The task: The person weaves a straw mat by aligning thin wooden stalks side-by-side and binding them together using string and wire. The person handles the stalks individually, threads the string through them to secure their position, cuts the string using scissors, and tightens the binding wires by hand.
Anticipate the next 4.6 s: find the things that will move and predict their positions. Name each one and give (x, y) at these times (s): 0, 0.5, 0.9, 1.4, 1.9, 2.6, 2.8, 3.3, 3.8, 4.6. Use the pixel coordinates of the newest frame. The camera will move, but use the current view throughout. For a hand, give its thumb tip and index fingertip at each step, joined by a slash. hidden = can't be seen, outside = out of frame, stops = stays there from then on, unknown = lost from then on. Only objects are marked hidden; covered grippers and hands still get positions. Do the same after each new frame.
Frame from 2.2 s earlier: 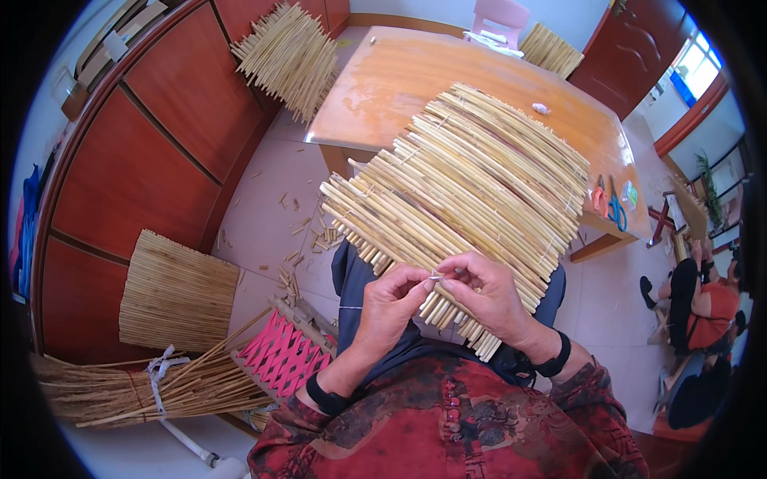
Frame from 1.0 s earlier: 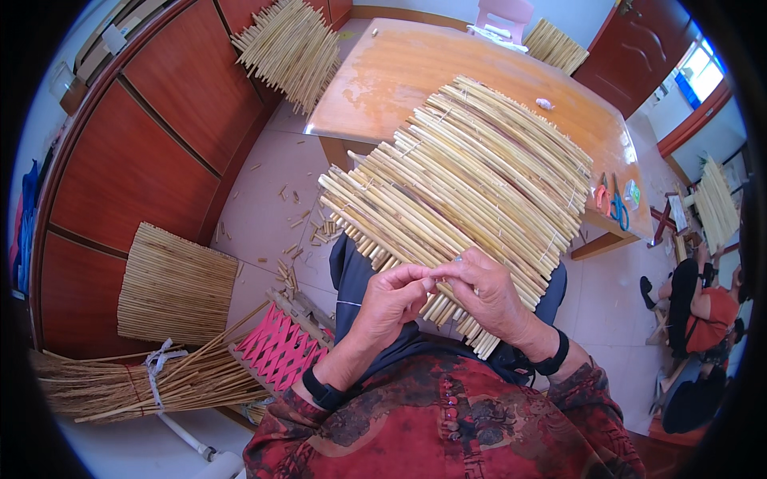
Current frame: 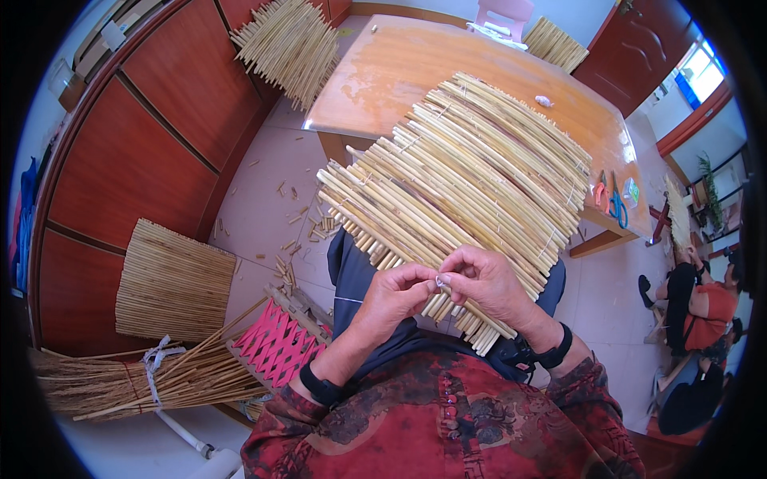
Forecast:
white binding string: (439, 283) (438, 284) (439, 282) (438, 283) (440, 282) (435, 277) (426, 272) (367, 232) (368, 222) (361, 223)
left hand: (435, 281)/(441, 280) (435, 283)/(440, 283) (436, 282)/(440, 280) (437, 281)/(439, 281) (433, 286)/(437, 282) (426, 274)/(434, 272) (419, 276)/(423, 274) (356, 236)/(358, 236) (356, 227)/(357, 226) (356, 235)/(357, 236)
right hand: (444, 277)/(443, 277) (441, 282)/(442, 278) (445, 279)/(443, 276) (448, 279)/(448, 277) (450, 271)/(447, 275) (448, 264)/(441, 269) (436, 263)/(431, 266) (386, 220)/(381, 222) (387, 218)/(385, 215) (372, 215)/(374, 213)

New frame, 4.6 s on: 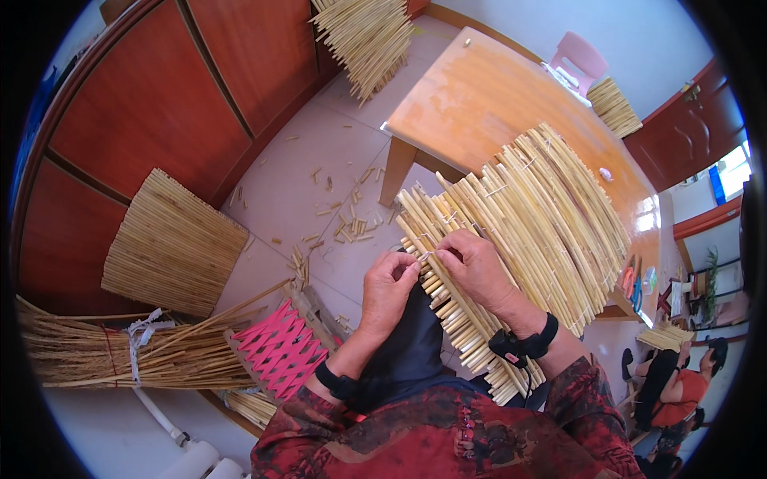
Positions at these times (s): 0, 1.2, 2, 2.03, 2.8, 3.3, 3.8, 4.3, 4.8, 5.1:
white binding string: (425, 256) (431, 273) (431, 276) (431, 276) (418, 257) (408, 257) (403, 263) (415, 280) (410, 274) (413, 261)
left hand: (415, 267)/(414, 267) (425, 301)/(427, 299) (427, 307)/(429, 303) (428, 307)/(430, 303) (397, 259)/(402, 261) (383, 259)/(389, 262) (380, 276)/(385, 280) (402, 300)/(404, 301) (395, 287)/(400, 288) (404, 264)/(412, 267)
right hand: (442, 254)/(444, 252) (443, 251)/(445, 251) (442, 250)/(445, 250) (442, 250)/(445, 250) (442, 268)/(445, 257) (430, 262)/(437, 251) (434, 255)/(437, 252) (435, 253)/(439, 251) (433, 250)/(434, 236) (421, 257)/(428, 246)

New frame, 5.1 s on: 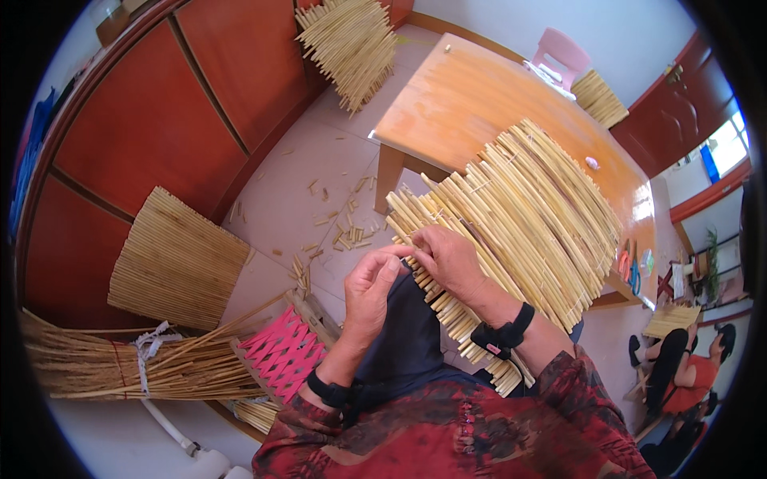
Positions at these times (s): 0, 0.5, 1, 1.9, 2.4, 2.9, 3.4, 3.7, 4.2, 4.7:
straw stalk mat: (511, 242) (511, 242) (511, 242) (511, 242) (511, 242) (511, 242) (511, 242) (510, 244) (511, 243) (519, 201)
white binding string: (405, 257) (405, 247) (400, 252) (504, 332) (567, 319) (576, 296) (554, 268) (539, 273) (528, 292) (503, 268)
left hand: (395, 259)/(404, 262) (396, 246)/(403, 259) (386, 246)/(395, 255) (396, 235)/(436, 234) (451, 286)/(470, 291) (446, 319)/(458, 323) (433, 317)/(439, 309) (449, 296)/(444, 286) (452, 271)/(443, 254) (481, 301)/(470, 270)
right hand: (414, 254)/(419, 243) (414, 254)/(415, 247) (413, 250)/(414, 242) (553, 345)/(538, 350) (620, 311)/(617, 309) (647, 295)/(648, 271) (691, 305)/(693, 283) (677, 302)/(679, 283) (635, 296)/(631, 290) (605, 298)/(599, 293)

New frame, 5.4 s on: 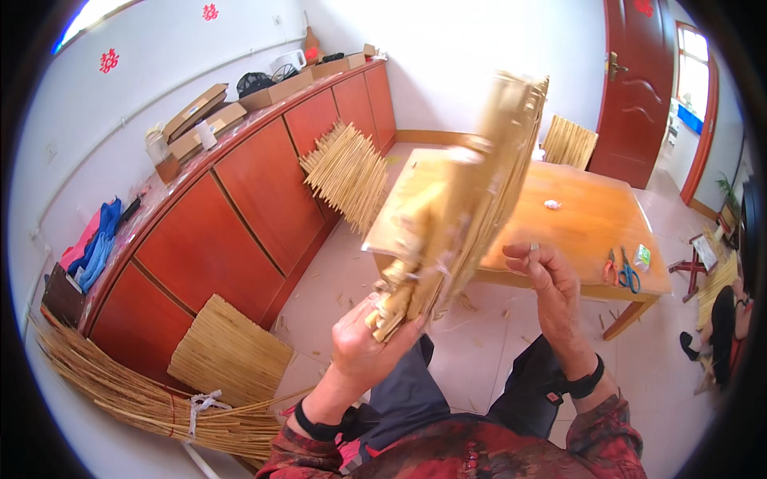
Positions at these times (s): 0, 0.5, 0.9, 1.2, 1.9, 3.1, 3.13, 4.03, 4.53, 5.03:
straw stalk mat: (467, 210) (471, 295) (481, 300) (479, 294) (465, 164) (385, 175) (387, 176) (382, 174) (379, 173) (393, 178)
white binding string: (461, 293) hidden hidden hidden (449, 247) (352, 239) (354, 241) (340, 245) (342, 251) (347, 257)
metal needle: hidden hidden hidden hidden (512, 236) (391, 236) (393, 239) (332, 205) stops
left hand: (415, 323)/(404, 294) (438, 372)/(450, 352) (469, 395)/(486, 375) (478, 370)/(490, 351) (428, 218)/(410, 178) (329, 214)/(309, 172) (331, 215)/(309, 173) unknown
right hand: (530, 261)/(519, 259) (535, 336)/(510, 322) (531, 352)/(508, 339) (527, 343)/(506, 327) (517, 251)/(509, 245) (416, 245)/(408, 237) (417, 247)/(409, 239) (362, 224)/(347, 200) (360, 238)/(343, 202) (365, 235)/(341, 203)

